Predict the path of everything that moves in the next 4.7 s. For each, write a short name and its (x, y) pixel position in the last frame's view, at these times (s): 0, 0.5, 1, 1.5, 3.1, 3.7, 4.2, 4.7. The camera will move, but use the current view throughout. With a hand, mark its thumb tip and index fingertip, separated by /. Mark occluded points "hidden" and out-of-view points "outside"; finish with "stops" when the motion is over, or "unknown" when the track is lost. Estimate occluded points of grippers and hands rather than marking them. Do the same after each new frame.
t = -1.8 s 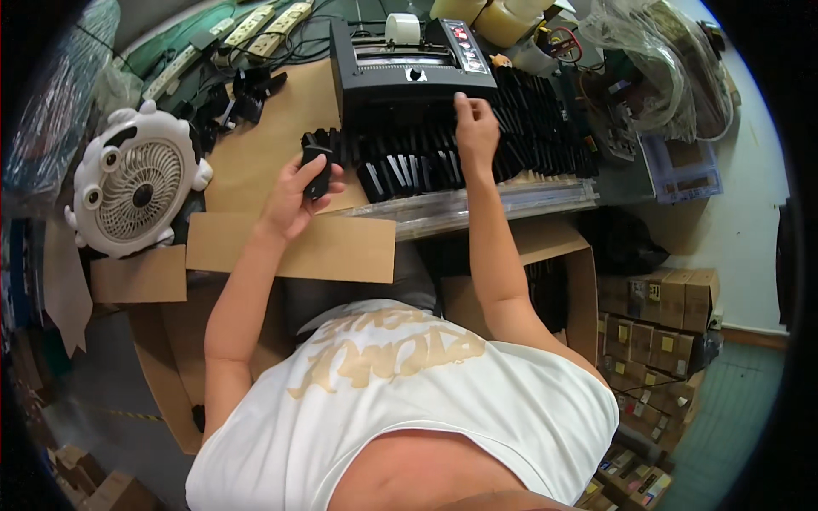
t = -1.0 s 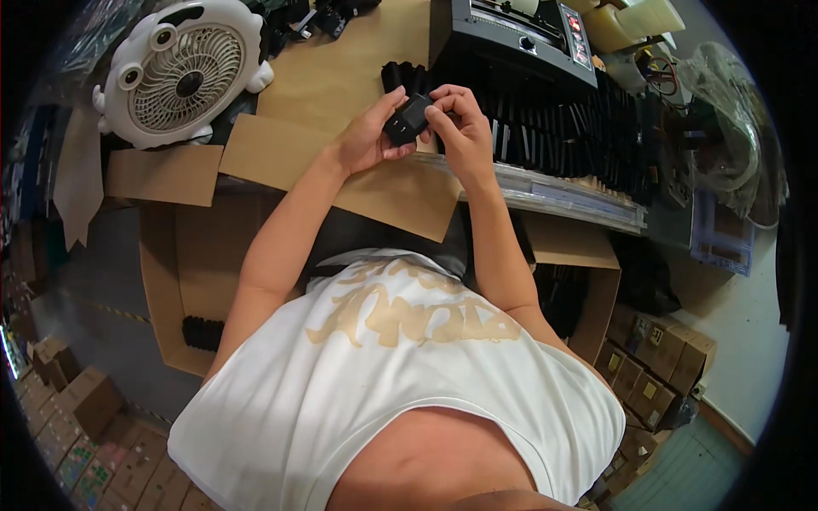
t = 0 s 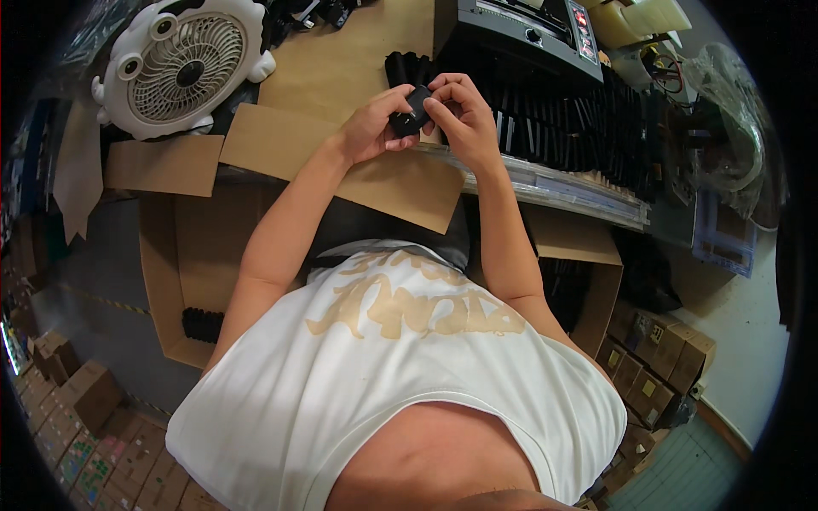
black plug charger: (410, 112) (417, 114) (412, 118) (416, 92) (381, 74) stops
black plug charger: hidden hidden hidden hidden hidden hidden (349, 57) (406, 109)
left hand: (409, 105)/(427, 105) (412, 112)/(431, 108) (412, 91)/(436, 106) (401, 103)/(410, 99) (367, 65)/(363, 60) (339, 14)/(328, 5) (333, 72)/(350, 28) (396, 91)/(417, 79)
right hand: (428, 106)/(429, 109) (437, 100)/(442, 95) (423, 103)/(428, 89) (448, 98)/(441, 94) (471, 137)/(464, 134) (518, 121)/(512, 114) (579, 62)/(590, 55) (540, 73)/(532, 82)

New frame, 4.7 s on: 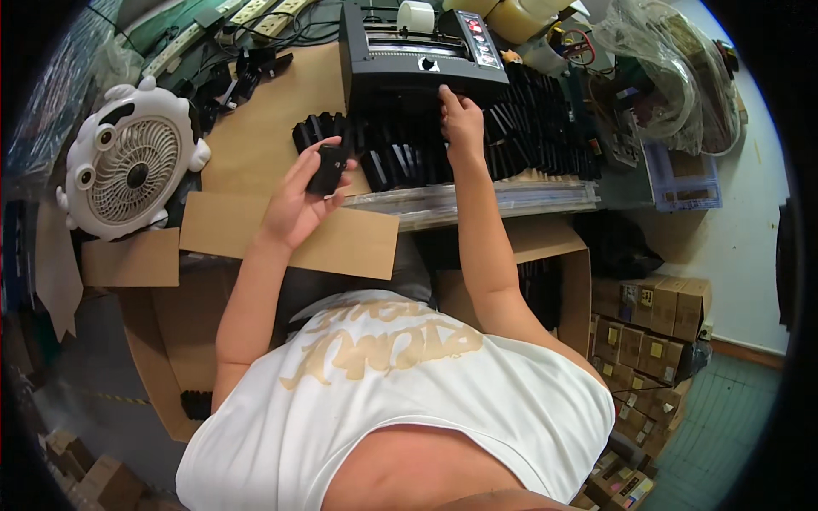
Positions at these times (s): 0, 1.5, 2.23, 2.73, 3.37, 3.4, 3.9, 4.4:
black plug charger: (327, 170) (325, 176) (323, 195) (316, 210) (293, 140) (293, 140) (294, 144) (288, 148)
left hand: (313, 155)/(332, 138) (335, 197)/(340, 154) (337, 214)/(333, 159) (299, 193)/(305, 161) (293, 132)/(288, 147) (292, 132)/(288, 147) (280, 133)/(271, 147) (225, 100)/(220, 98)
right hand: (448, 95)/(444, 105) (338, 182)/(345, 175) (337, 204)/(321, 162) (338, 241)/(310, 178) (389, 204)/(384, 194) (389, 203)/(383, 194) (388, 202)/(382, 193) (444, 146)/(447, 129)

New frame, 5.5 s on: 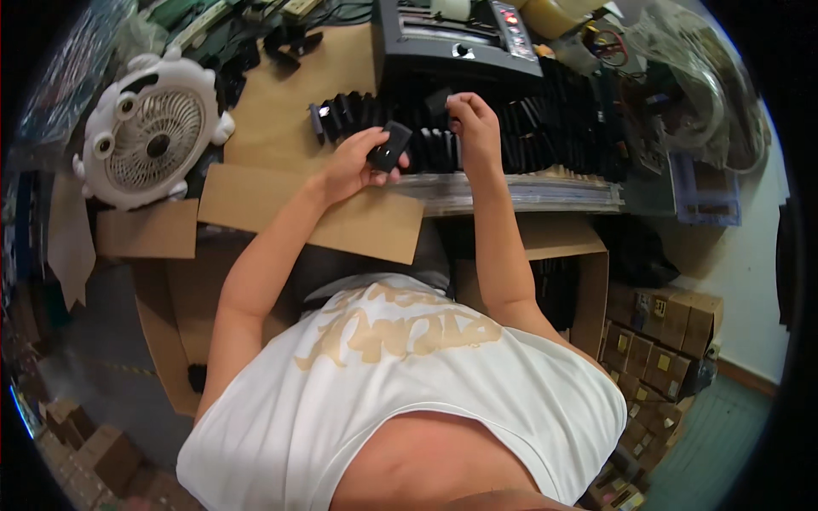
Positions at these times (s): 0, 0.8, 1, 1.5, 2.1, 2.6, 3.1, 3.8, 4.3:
black plug charger: (390, 146) (384, 152) (385, 151) (388, 153) (386, 153) (386, 155) (286, 121) (301, 124) (305, 125)
clear film piece: (438, 102) (395, 137) (393, 136) (393, 139) hidden hidden hidden hidden hidden
left hand: (382, 134)/(396, 141) (384, 136)/(400, 146) (384, 144)/(400, 146) (387, 148)/(400, 151) (380, 125)/(401, 149) (379, 131)/(403, 148) (286, 126)/(293, 110) (291, 122)/(308, 91) (282, 56)/(281, 51)
right hand: (451, 98)/(444, 104) (400, 138)/(405, 143) (399, 139)/(405, 144) (401, 140)/(407, 132) (391, 141)/(397, 124) (402, 130)/(401, 124) (448, 148)/(435, 150) (447, 157)/(436, 158) (462, 153)/(454, 148)

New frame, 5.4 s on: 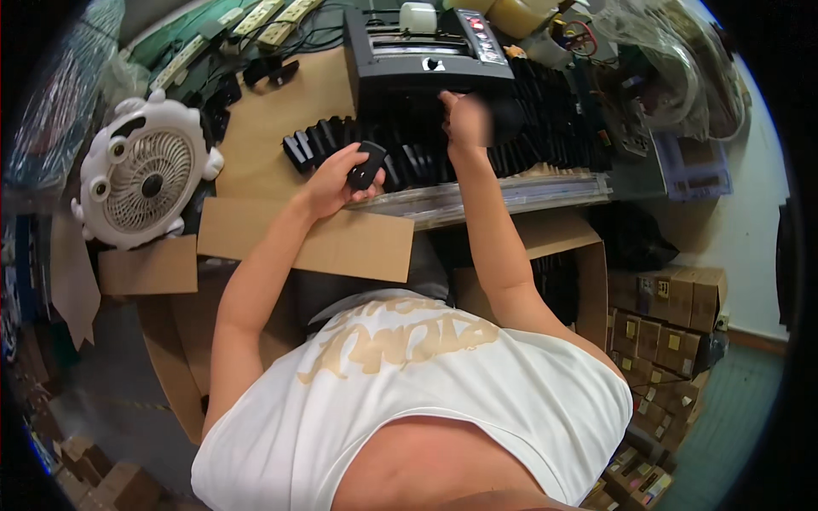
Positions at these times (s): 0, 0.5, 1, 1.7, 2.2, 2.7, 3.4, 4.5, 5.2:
black plug charger: hidden hidden hidden hidden hidden hidden hidden (355, 160) (374, 165)
left hand: (364, 155)/(374, 159) (362, 148)/(379, 162) (366, 168)/(380, 162) (362, 160)/(382, 159) (357, 145)/(374, 148) (337, 186)/(349, 180) (357, 185)/(370, 180) (345, 163)/(360, 154) (368, 164)/(382, 159)
right hand: (446, 93)/(440, 101) (380, 158)/(383, 163) (378, 161)/(383, 162) (369, 157)/(373, 148) (385, 148)/(376, 147) (383, 195)/(366, 191) (432, 194)/(424, 186) (485, 60)/(493, 54) (449, 96)/(442, 99)

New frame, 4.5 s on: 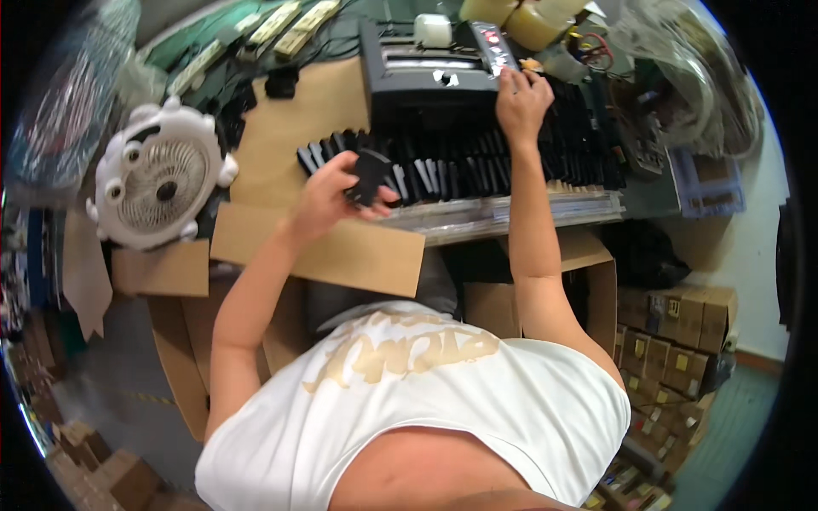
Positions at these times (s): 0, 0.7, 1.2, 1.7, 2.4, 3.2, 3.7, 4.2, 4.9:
black plug charger: (367, 176) (386, 181) (384, 182) (384, 180) (394, 189) (403, 171) (373, 194) (372, 190) hidden
left hand: (356, 180)/(371, 170) (380, 180)/(394, 175) (377, 170)/(395, 177) (381, 173)/(398, 175) (391, 186)/(396, 190) (371, 209)/(369, 168) (308, 282)/(317, 235) (367, 192)/(369, 189) (292, 85)/(284, 78)
right hand: (499, 76)/(507, 70) (463, 113)/(456, 116) (392, 174)/(397, 177) (394, 170)/(400, 172) (394, 185)/(400, 179) (417, 177)/(413, 163) (396, 206)/(377, 206) (442, 188)/(426, 185) (461, 212)/(452, 209)

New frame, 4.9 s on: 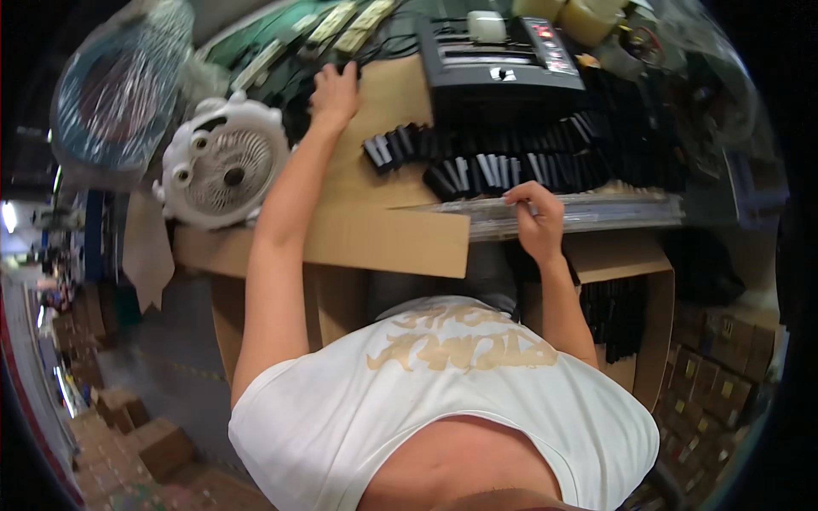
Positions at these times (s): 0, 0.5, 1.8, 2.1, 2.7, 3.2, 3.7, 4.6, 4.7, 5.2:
black plug charger: hidden (337, 98) (439, 210) (434, 187) (436, 200) (436, 200) (436, 202) (433, 209) (435, 205) (419, 187)
clear film piece: hidden hidden (503, 111) (463, 181) (443, 192) (441, 195) (439, 194) hidden hidden hidden
left hand: (353, 81)/(345, 75) (328, 100)/(327, 94) (431, 213)/(434, 179) (436, 198)/(428, 181) (417, 190)/(437, 190) (418, 190)/(439, 192) (426, 198)/(441, 193) (419, 202)/(438, 192) (412, 207)/(429, 195) (398, 233)/(394, 207)
right hand: (519, 206)/(510, 202) (548, 185)/(545, 173) (517, 109)/(513, 116) (478, 177)/(477, 180) (453, 192)/(455, 196) (452, 194)/(456, 197) (447, 197)/(452, 199) (440, 194)/(439, 179) (437, 198)/(432, 186) (443, 192)/(427, 187)

